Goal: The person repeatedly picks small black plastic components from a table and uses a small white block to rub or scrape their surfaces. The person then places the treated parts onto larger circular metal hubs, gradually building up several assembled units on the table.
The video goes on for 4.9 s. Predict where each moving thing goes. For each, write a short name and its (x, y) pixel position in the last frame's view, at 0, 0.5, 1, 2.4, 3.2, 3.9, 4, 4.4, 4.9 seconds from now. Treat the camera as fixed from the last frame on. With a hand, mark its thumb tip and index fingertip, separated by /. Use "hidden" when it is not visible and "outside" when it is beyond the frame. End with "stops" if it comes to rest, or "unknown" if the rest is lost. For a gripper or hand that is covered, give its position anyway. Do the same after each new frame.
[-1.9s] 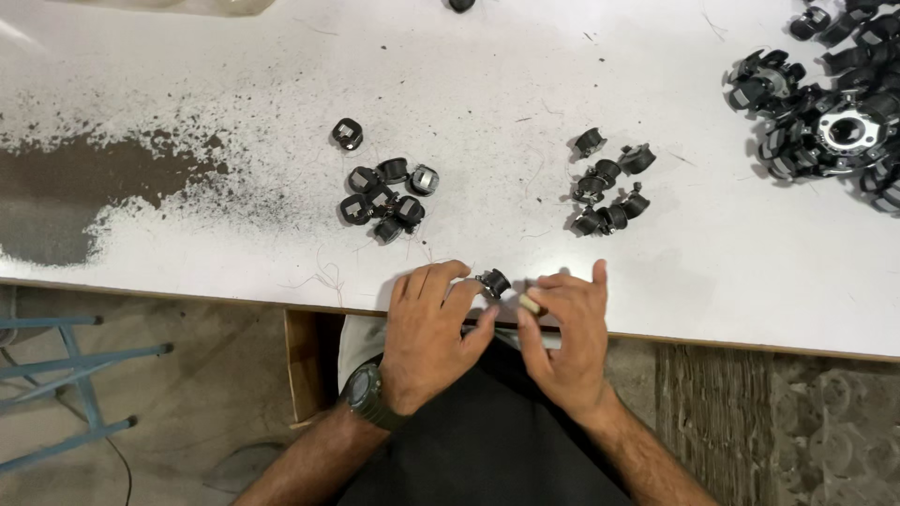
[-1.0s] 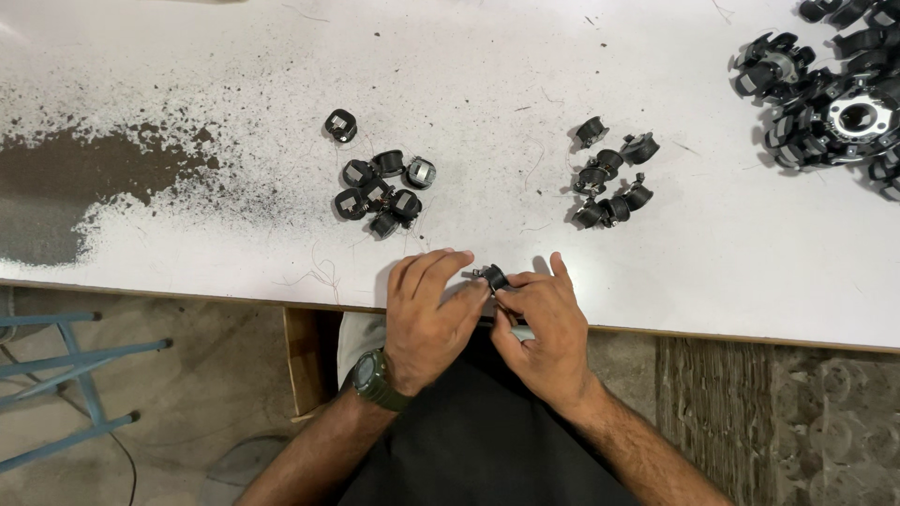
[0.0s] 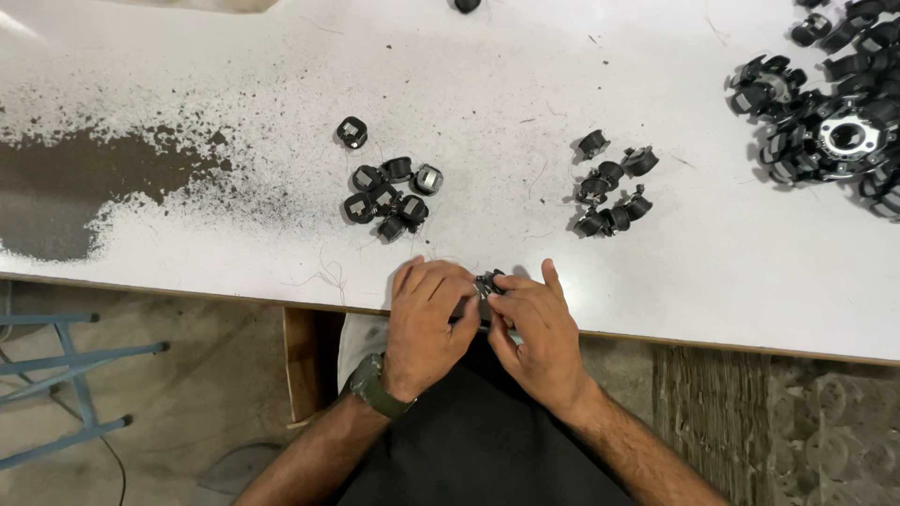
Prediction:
small white scraping tool: (516, 282) (518, 262) (514, 272) (512, 335) (565, 257) (521, 252) (516, 248) (513, 259) (504, 314)
small black plastic bobbin: (491, 284) (496, 286) (493, 294) (499, 299) (553, 247) (574, 239) stops
small black plastic bobbin: (392, 228) (392, 228) (392, 228) (392, 228) (437, 251) (477, 273) (481, 271) (486, 278) (485, 281)
left hand: (472, 300)/(471, 287) (472, 281)/(479, 270) (463, 308)/(465, 294) (482, 309)/(473, 308) (448, 257)/(423, 238) (455, 291)/(464, 247) (454, 287)/(472, 246) (464, 299)/(467, 281) (467, 300)/(467, 288)
right hand: (498, 318)/(493, 304) (494, 303)/(504, 271) (489, 312)/(501, 283) (503, 332)/(505, 319) (565, 273)/(570, 266) (480, 306)/(504, 263) (477, 293)/(494, 262) (489, 301)/(503, 275) (494, 314)/(499, 300)

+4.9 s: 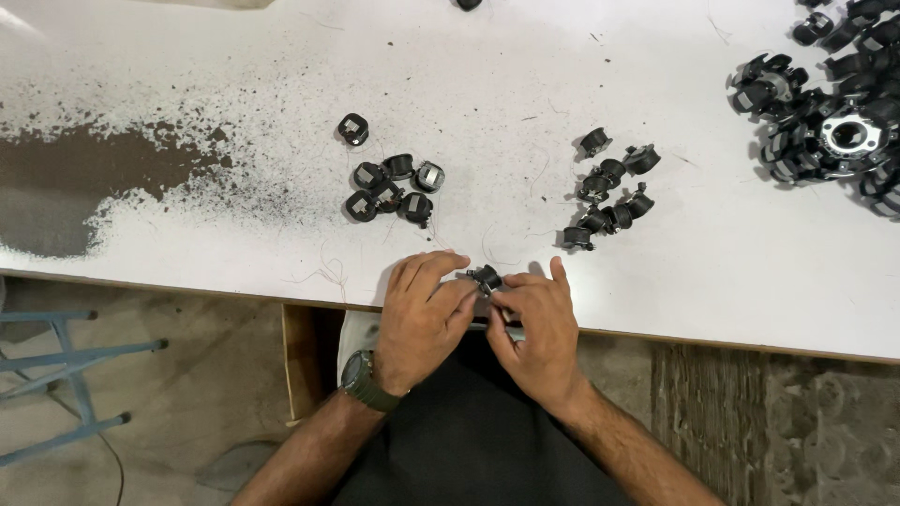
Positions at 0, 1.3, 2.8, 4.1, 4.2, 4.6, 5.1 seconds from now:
small white scraping tool: (505, 312) hidden (507, 276) (514, 273) (515, 273) (409, 338) (503, 255)
small black plastic bobbin: (487, 278) (484, 281) (481, 295) (611, 227) stops
small black plastic bobbin: (416, 208) (416, 208) (416, 208) (423, 207) (427, 209) (373, 218) (469, 278)
left hand: (468, 298)/(468, 286) (468, 297)/(470, 287) (455, 297)/(452, 290) (441, 212)/(412, 197) (438, 211)/(419, 194) (372, 218)/(361, 186) (482, 275)/(483, 255)
right hand: (495, 312)/(500, 298) (490, 311)/(487, 303) (485, 317)/(496, 291) (562, 256)/(569, 247) (509, 275)/(520, 247) (417, 347)/(422, 338) (483, 307)/(495, 269)

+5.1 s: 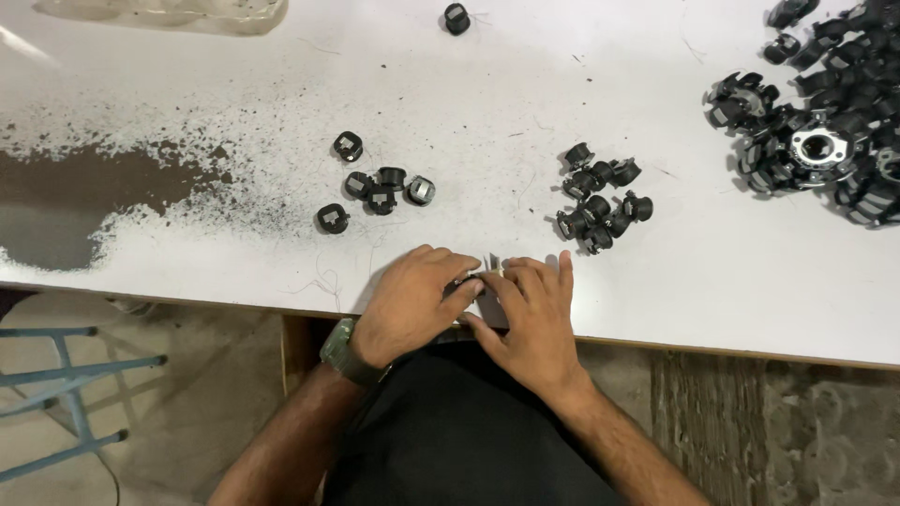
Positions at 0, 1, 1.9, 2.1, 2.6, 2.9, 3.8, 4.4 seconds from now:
small white scraping tool: (495, 266) (493, 275) (490, 317) (490, 326) (486, 328) (488, 327) (491, 328) hidden
left hand: (473, 285)/(475, 266) (420, 295)/(420, 264) (453, 312)/(452, 298) (454, 309)/(454, 297) (458, 316)/(456, 311) (454, 310)/(453, 302) (461, 316)/(461, 306) (454, 310)/(454, 304)
right hand: (476, 317)/(487, 279) (473, 313)/(488, 289) (487, 327)/(489, 315) (480, 324)/(484, 309) (477, 326)/(478, 316) stops

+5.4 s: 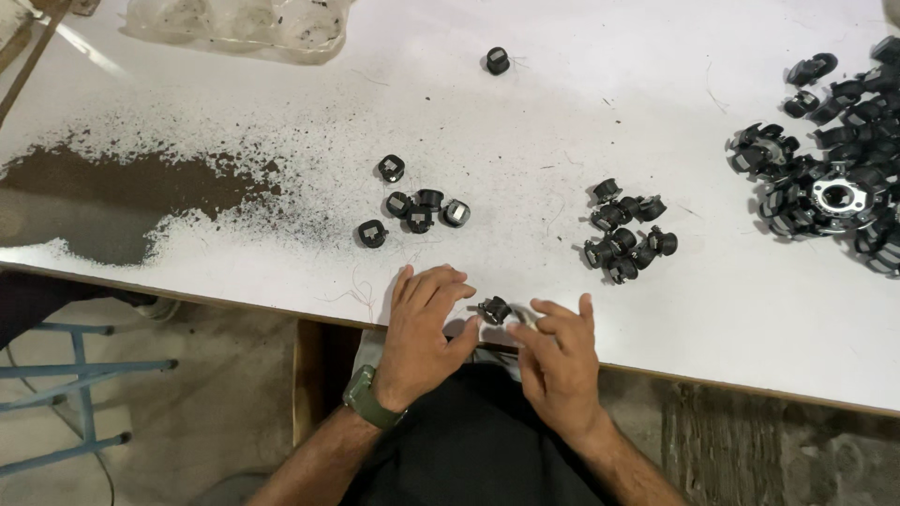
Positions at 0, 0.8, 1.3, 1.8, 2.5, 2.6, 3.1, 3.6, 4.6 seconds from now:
small white scraping tool: hidden (512, 298) (508, 301) (516, 354) (550, 305) (579, 286) (522, 291) (497, 294) (508, 301)
small black plastic bobbin: (494, 311) (491, 318) (489, 322) (502, 324) (547, 290) (583, 263) stops
small black plastic bobbin: (456, 212) (456, 212) (456, 212) (456, 212) (456, 212) (458, 214) (473, 308) (479, 312) (489, 321)
left hand: (474, 322)/(470, 296) (471, 326)/(469, 319) (473, 321)/(471, 312) (484, 330)/(475, 332) (491, 291)/(480, 281) (475, 233)/(450, 201) (455, 319)/(468, 304) (467, 340)/(483, 315) (464, 334)/(470, 321)
right hand: (516, 341)/(510, 327) (489, 338)/(501, 309) (490, 342)/(499, 312) (505, 354)/(510, 338) (548, 315)/(551, 301) (573, 295)/(579, 284) (504, 338)/(510, 301) (484, 338)/(491, 305) (488, 342)/(504, 317)

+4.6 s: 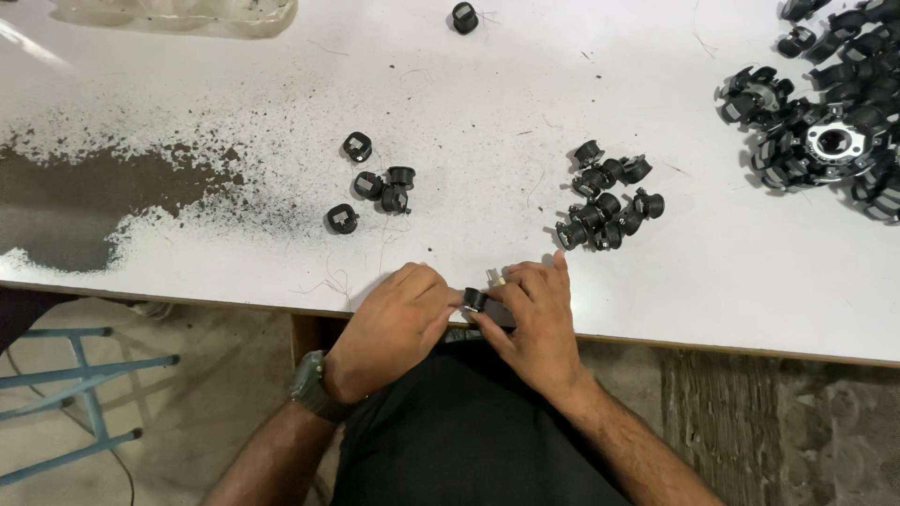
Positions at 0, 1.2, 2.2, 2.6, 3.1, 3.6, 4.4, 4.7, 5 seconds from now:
small white scraping tool: (495, 277) (499, 311) (501, 322) (502, 327) (506, 294) (509, 263) (497, 279) (487, 319) (508, 338)
left hand: (450, 314)/(456, 301) (472, 318)/(463, 301) (470, 310)/(469, 306) (463, 309)/(464, 303) (464, 309)/(467, 304) (454, 301)/(451, 279) (455, 310)/(449, 308) (464, 312)/(456, 309) (470, 315)/(462, 312)
right hand: (477, 319)/(492, 293) (501, 326)/(503, 312) (486, 327)/(486, 312) (489, 322)/(490, 314) (489, 319)/(483, 313) (490, 311)/(499, 279) (485, 322)/(489, 291) (497, 329)/(496, 314) (497, 335)/(498, 320)

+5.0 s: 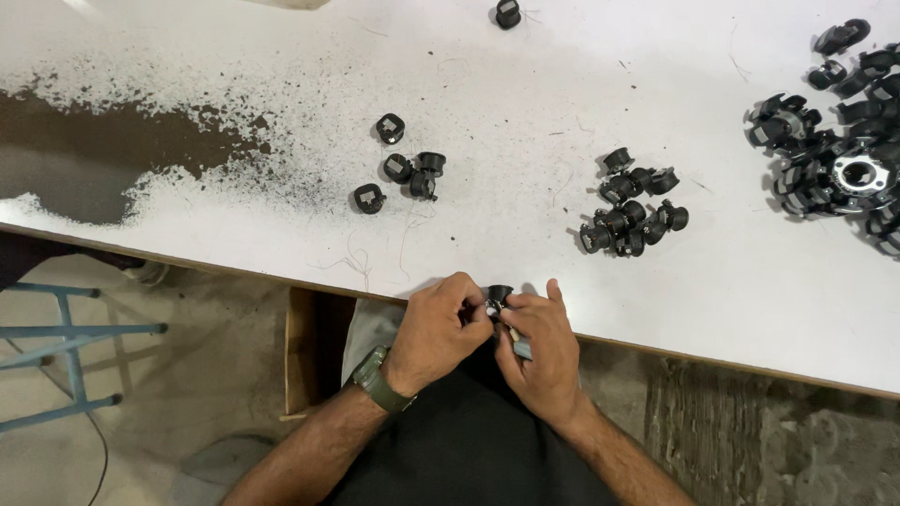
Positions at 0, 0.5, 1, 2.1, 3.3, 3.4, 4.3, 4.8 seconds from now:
small white scraping tool: (515, 336) (543, 302) (571, 268) (524, 271) (519, 275) (522, 271) (510, 327) (510, 328)
small black plastic bobbin: (496, 298) (500, 300) (570, 242) stops
small black plastic bobbin: (368, 198) (368, 198) (378, 201) (503, 290) stops
left hand: (480, 309)/(471, 305) (484, 311)/(476, 309) (361, 212)/(379, 182) (472, 312)/(474, 299) (468, 314)/(468, 302) (467, 307)/(464, 300) (479, 314)/(480, 306) (474, 306)/(477, 297)
right hand: (503, 332)/(507, 316) (505, 330)/(506, 318) (569, 289)/(561, 279) (496, 308)/(513, 284) (491, 308)/(510, 286) (492, 309)/(512, 284) (497, 326)/(502, 308) (498, 323)/(502, 314)

